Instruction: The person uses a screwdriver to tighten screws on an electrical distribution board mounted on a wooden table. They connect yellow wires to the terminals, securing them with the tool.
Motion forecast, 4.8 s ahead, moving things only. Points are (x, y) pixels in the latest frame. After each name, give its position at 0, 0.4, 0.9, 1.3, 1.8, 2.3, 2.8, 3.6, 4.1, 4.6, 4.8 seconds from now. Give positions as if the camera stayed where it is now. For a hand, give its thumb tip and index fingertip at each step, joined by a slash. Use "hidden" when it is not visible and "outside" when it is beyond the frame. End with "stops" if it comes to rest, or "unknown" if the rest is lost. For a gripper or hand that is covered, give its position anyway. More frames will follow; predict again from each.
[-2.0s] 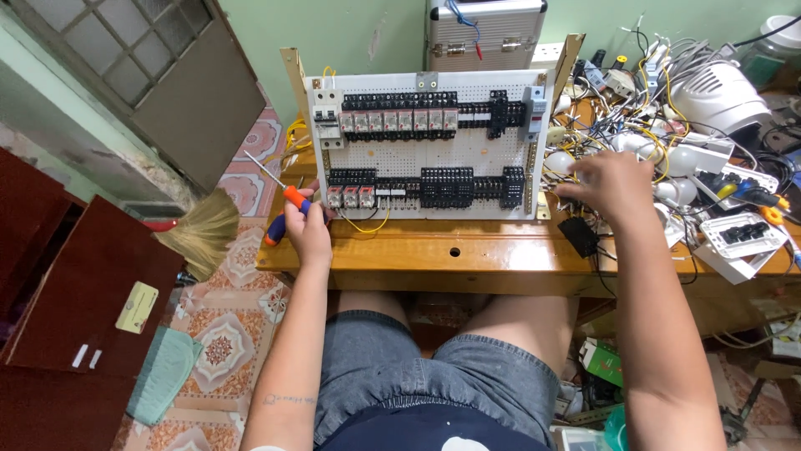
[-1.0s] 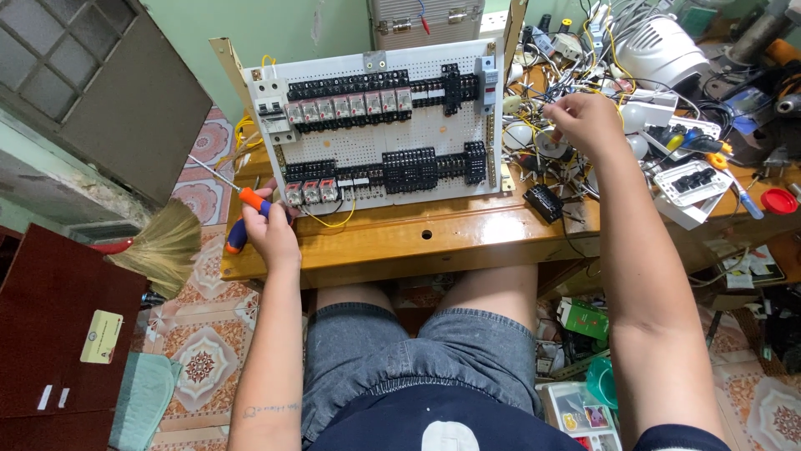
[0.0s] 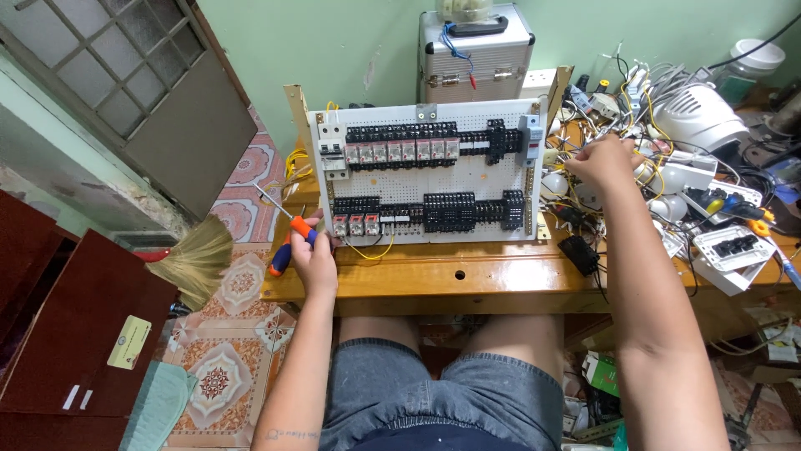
orange and blue screwdriver: (299, 225) (297, 224) (299, 223) (300, 222) (303, 221) (302, 220) (362, 273) (361, 290) (363, 295) (354, 310) (354, 307)
short black wire with white ends: hidden hidden hidden hidden hidden hidden (393, 260) (394, 313) (401, 312) (398, 323) (397, 324)
left hand: (324, 237)/(317, 224) (323, 236)/(316, 224) (323, 236)/(319, 225) (323, 235)/(320, 223) (324, 234)/(322, 222) (324, 234)/(321, 223) (382, 263)/(380, 253) (389, 291)/(396, 285) (391, 293)/(399, 289) (378, 301)/(391, 302) (380, 300)/(389, 301)
right hand: (563, 163)/(573, 166) (567, 172)/(569, 171) (577, 155)/(579, 155) (580, 138)/(584, 142) (595, 124)/(594, 131) (586, 143)/(581, 146) (408, 257)/(400, 256) (401, 327)/(394, 328) (408, 320)/(400, 311) (402, 326)/(398, 327) (406, 330)/(402, 330)

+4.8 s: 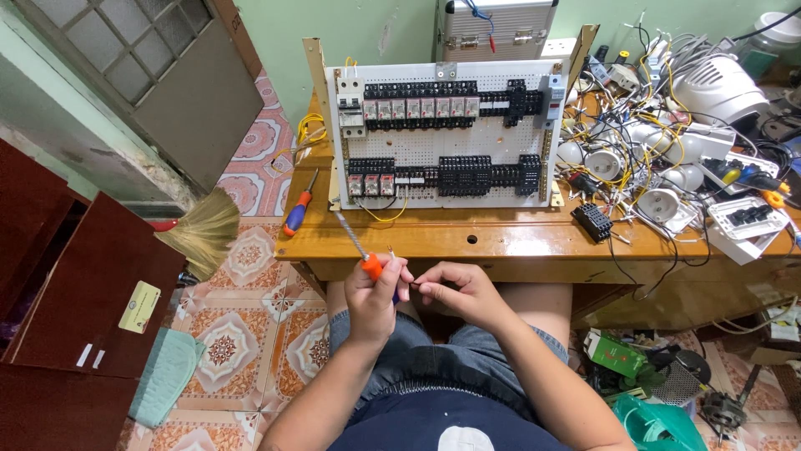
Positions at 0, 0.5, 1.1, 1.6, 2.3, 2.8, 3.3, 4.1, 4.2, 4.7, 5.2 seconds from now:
orange and blue screwdriver: (372, 266) (382, 263) (404, 278) (348, 246) (340, 221) (340, 217) (356, 210) (350, 210) stops
short black wire with white ends: (413, 283) (407, 271) (427, 252) (423, 230) (379, 229) (374, 222) (371, 218) (370, 216) hidden hidden hidden
left hand: (397, 258)/(405, 261) (404, 260)/(408, 260) (423, 277)/(425, 267) (358, 261)/(343, 244) (340, 227)/(330, 226) (340, 227)/(333, 226) (355, 220)/(352, 203) (356, 215)/(341, 179) (356, 218)/(343, 178) (357, 218)/(331, 169) (354, 211)/(331, 172)
right hand: (422, 289)/(418, 289) (400, 240)/(396, 238) (425, 204)/(422, 201) (411, 191)/(407, 186) (375, 216)/(372, 208) (370, 218)/(371, 211) (373, 219)/(372, 210) (374, 218)/(369, 205) (373, 219)/(368, 204) (369, 216)/(370, 208) (373, 217)/(374, 207)

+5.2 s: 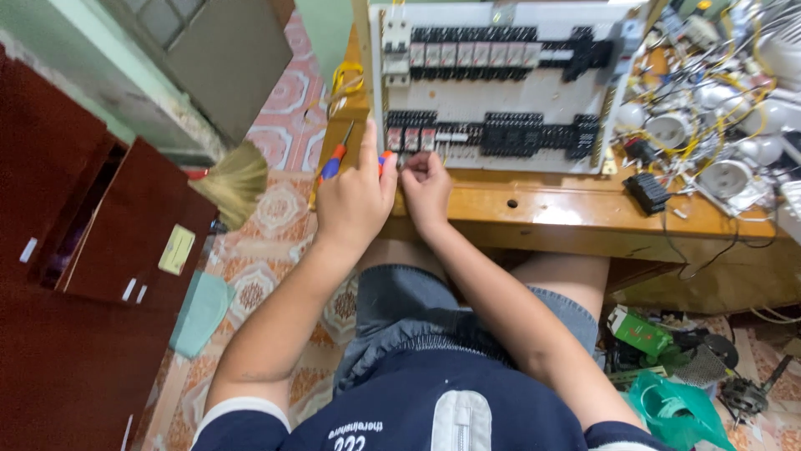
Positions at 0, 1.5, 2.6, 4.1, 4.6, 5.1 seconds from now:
right hand: (407, 172)/(409, 162) (404, 165)/(415, 170) (407, 169)/(421, 175) (397, 162)/(419, 172) (399, 161)/(413, 166) (397, 167)/(408, 165)

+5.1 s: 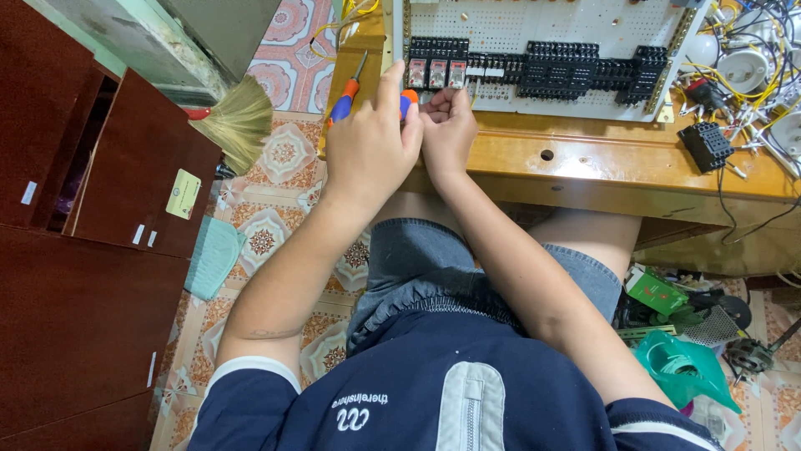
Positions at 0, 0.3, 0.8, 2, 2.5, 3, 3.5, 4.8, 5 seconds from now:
left hand: (412, 108)/(396, 64) (411, 108)/(389, 58) (419, 110)/(384, 52) (406, 123)/(380, 50) (410, 106)/(370, 53) (410, 105)/(373, 55) (412, 106)/(375, 55) (415, 115)/(393, 50) (425, 112)/(384, 53)

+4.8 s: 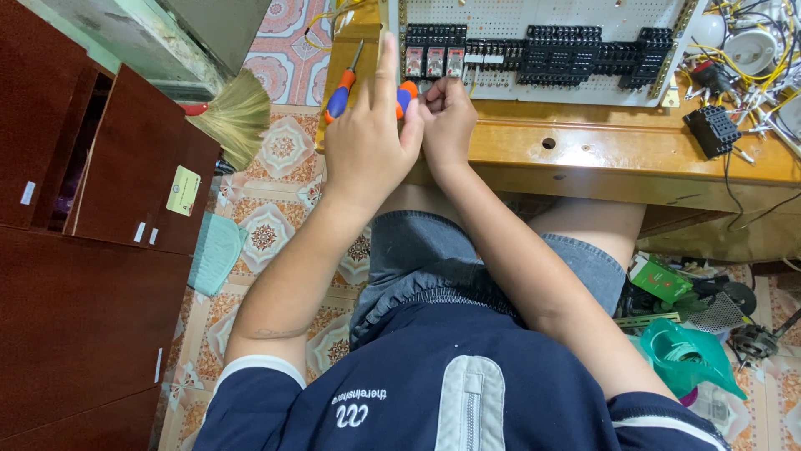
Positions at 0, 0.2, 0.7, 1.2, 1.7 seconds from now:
left hand: (413, 105)/(388, 38) (423, 101)/(379, 41) (406, 99)/(371, 52) stops

